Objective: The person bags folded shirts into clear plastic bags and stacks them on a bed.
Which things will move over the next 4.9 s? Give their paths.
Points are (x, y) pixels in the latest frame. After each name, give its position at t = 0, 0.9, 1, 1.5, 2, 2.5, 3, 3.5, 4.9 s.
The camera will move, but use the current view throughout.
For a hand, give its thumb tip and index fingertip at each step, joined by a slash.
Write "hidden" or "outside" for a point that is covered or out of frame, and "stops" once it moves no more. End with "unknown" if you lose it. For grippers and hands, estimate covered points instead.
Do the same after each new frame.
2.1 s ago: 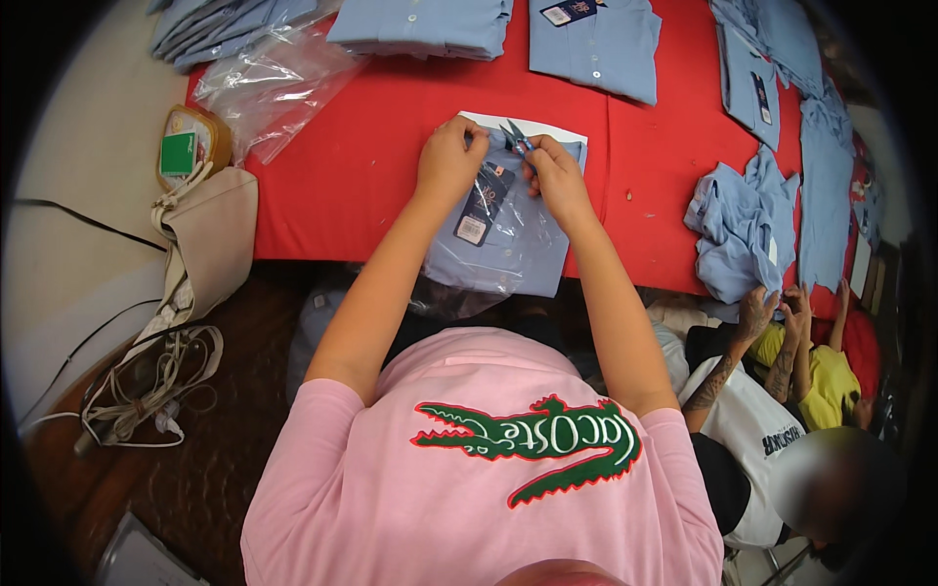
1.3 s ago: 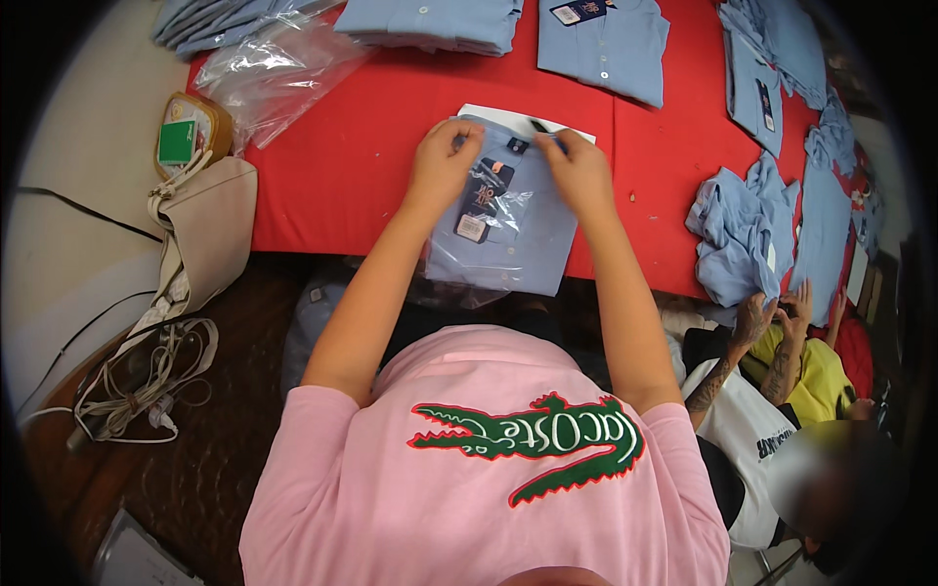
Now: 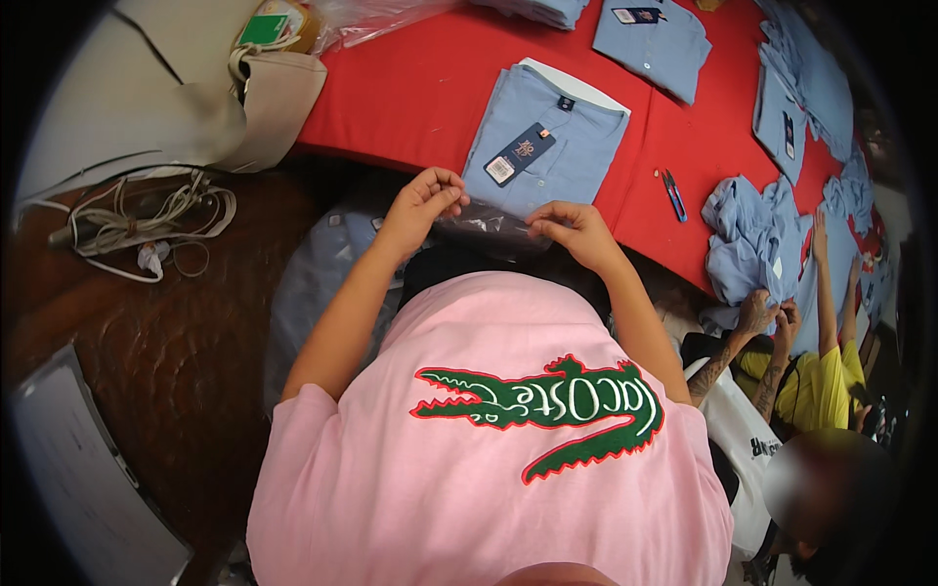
clear plastic bag: (495, 229) (521, 221) (519, 217) (522, 206) (519, 208) (535, 226) (533, 217) (532, 220) (531, 199)
left hand: (459, 197)/(462, 182) (463, 199)/(465, 196) (458, 189)/(460, 185) (476, 141)/(478, 138) (463, 145)/(461, 141) (474, 192)/(469, 198) (476, 152)/(475, 151) (480, 191)/(481, 184) (476, 154)/(474, 149)
right hand: (537, 224)/(529, 222) (581, 232)/(587, 230) (579, 222)/(585, 220) (589, 188)/(596, 186) (588, 183)/(593, 182) (594, 195)/(595, 197) (587, 137)/(592, 119) (532, 176)/(513, 177) (561, 159)/(561, 132)

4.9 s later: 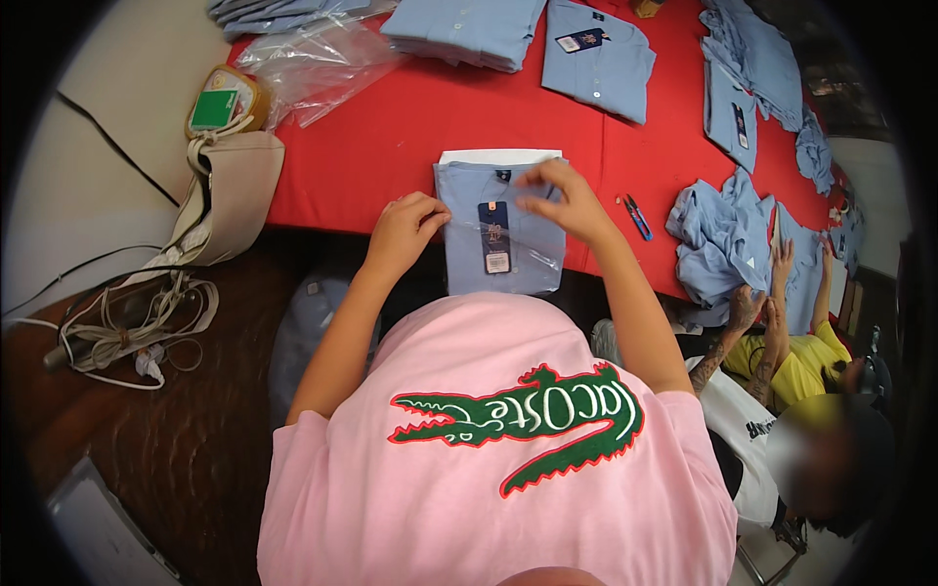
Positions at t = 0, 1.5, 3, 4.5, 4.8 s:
clear plastic bag: (503, 249) (498, 224) (492, 226) (501, 227) (497, 218)
left hand: (445, 216)/(442, 210) (446, 172)/(447, 165) (476, 201)/(469, 195) (464, 163)/(465, 149) (462, 146)/(457, 148)
right hand: (526, 208)/(523, 181) (534, 150)/(539, 143) (508, 177)/(505, 180) (551, 185)/(553, 185) (550, 170)/(550, 170)

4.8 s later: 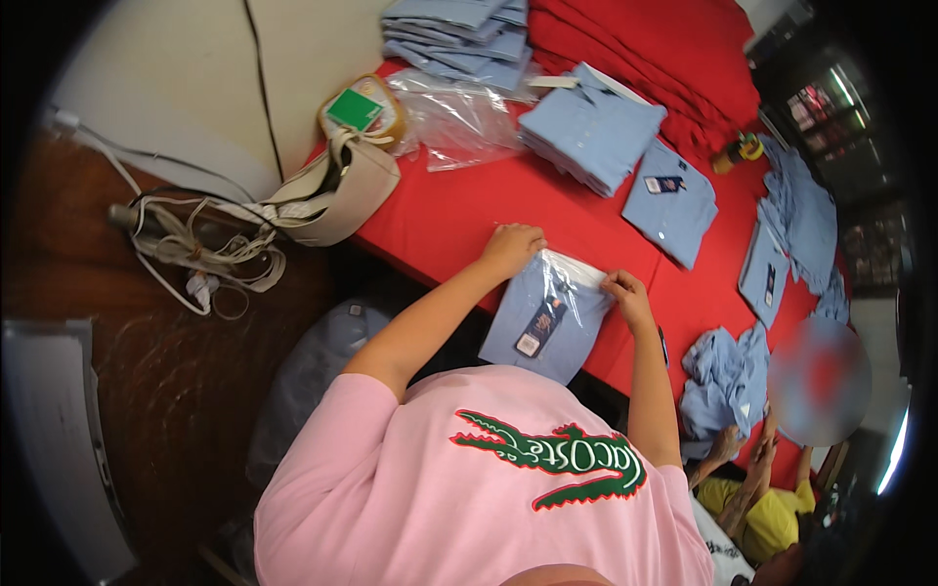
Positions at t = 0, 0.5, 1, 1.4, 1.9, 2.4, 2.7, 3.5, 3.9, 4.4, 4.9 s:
folded light blue shirt with tag: (547, 315) (549, 296) (671, 242) (583, 314) (588, 283) stops
clear plastic bag: (547, 312) (551, 285) (675, 265) (582, 319) (588, 284) stops
bundle of clear plastic bags: hidden hidden hidden hidden hidden outside outside outside outside (370, 550) (414, 390)
left hand: (541, 241)/(535, 242) (542, 201)/(532, 203) (638, 291)/(646, 279) (498, 363)/(496, 357) (436, 385)/(429, 376) outside outside outside outside/(398, 582) outside/(288, 580) (323, 413)/(344, 355)
right hand: (603, 285)/(602, 285) (619, 238)/(614, 240) (747, 366)/(753, 348) (602, 389)/(600, 380) (543, 294)/(553, 284) (364, 411)/(354, 409) outside outside outside (382, 580)/(313, 545) (407, 448)/(368, 305)

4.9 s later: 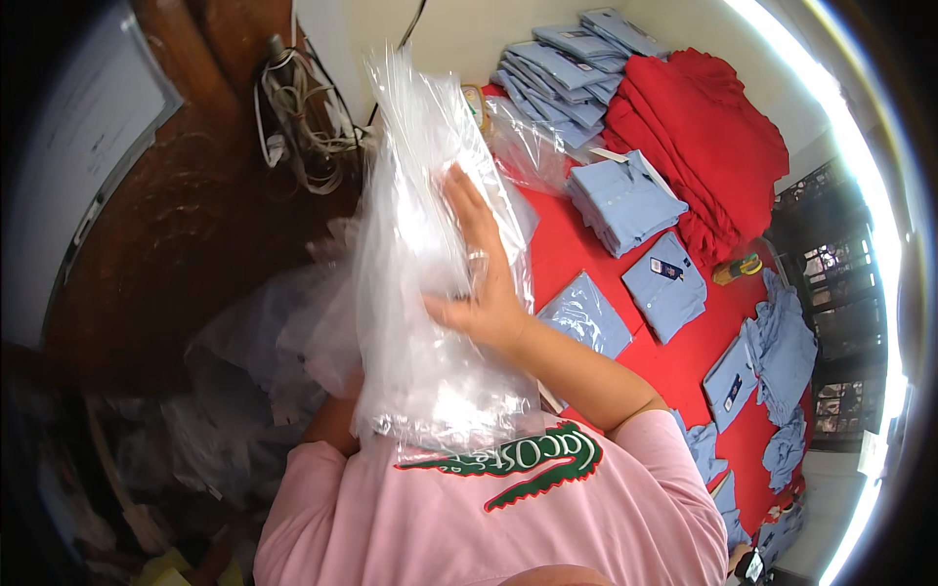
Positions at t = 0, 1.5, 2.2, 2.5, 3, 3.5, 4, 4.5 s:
clear plastic bag: (585, 325) (585, 325) (585, 325) (585, 325) (585, 325) (565, 347) (577, 333) (573, 336)
bundle of clear plastic bags: (437, 264) (511, 113) (517, 102) (507, 108) stops
left hand: (333, 274)/(371, 250) (514, 107)/(532, 108) (495, 69)/(483, 76) (532, 118)/(509, 95) (538, 269)/(539, 263) (525, 366)/(558, 356) (606, 302)/(617, 292) (594, 321)/(617, 311)
right hand: (405, 308)/(447, 180) (528, 89)/(535, 89) (498, 129)/(503, 108) (519, 179)/(518, 152) (650, 387)/(659, 382) (573, 421)/(581, 393) (617, 333)/(643, 323) (588, 324)/(618, 315)

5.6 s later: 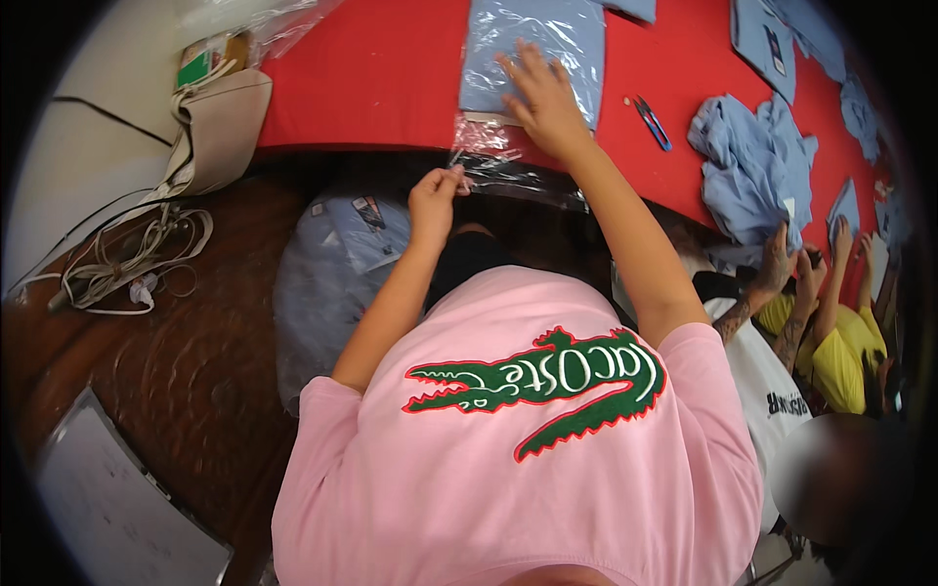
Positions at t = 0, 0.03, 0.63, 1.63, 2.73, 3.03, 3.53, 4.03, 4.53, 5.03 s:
clear plastic bag: (528, 88) (526, 87) (521, 94) (520, 99) (520, 96) (519, 95) (521, 87) (525, 87) (529, 88) (531, 66)
left hand: (459, 167)/(466, 180) (457, 166)/(464, 180) (504, 178)/(526, 178) (537, 187)/(544, 178) (531, 188)/(535, 177) (530, 187)/(534, 174) (457, 173)/(471, 162) (431, 139)/(425, 139) unknown
right hand: (514, 95)/(511, 55) (526, 93)/(525, 52) (577, 219)/(571, 212) (546, 226)/(547, 227) (552, 223)/(555, 227) (547, 246)/(550, 244) (600, 198)/(610, 165) (559, 184)/(534, 151) (567, 202)/(540, 169) (592, 109)/(579, 111)

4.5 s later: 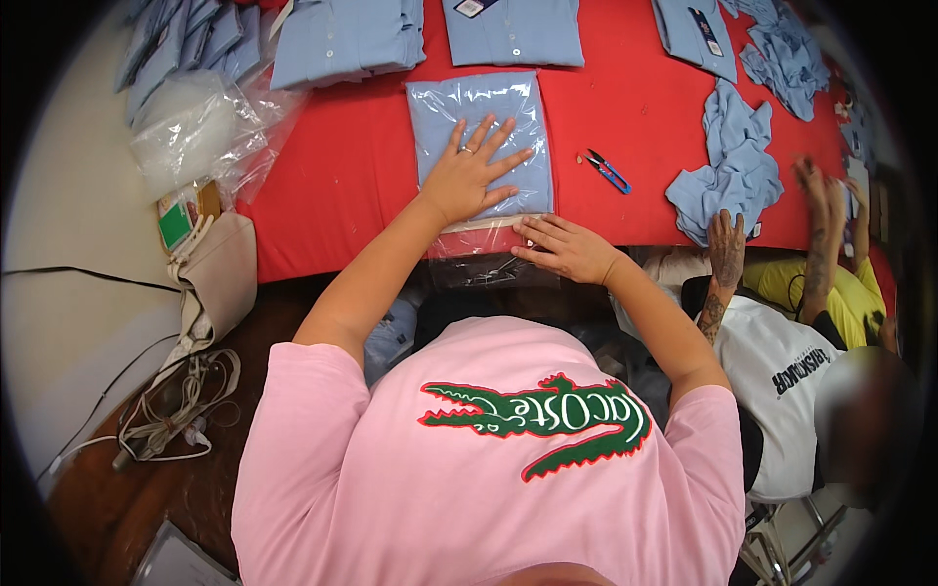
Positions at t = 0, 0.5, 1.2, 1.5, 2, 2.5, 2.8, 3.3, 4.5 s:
clear plastic bag: (484, 168) (479, 155) (482, 144) (479, 140) (479, 140) (479, 140) (482, 146) (480, 135) hidden
right hand: (547, 265)/(515, 246) (545, 176)/(535, 181) (539, 151)/(543, 164) (552, 147)/(566, 128) (497, 139)/(503, 100) (492, 147)/(500, 99) (508, 222)/(479, 183) (520, 123)/(506, 106) (474, 109)/(469, 110)

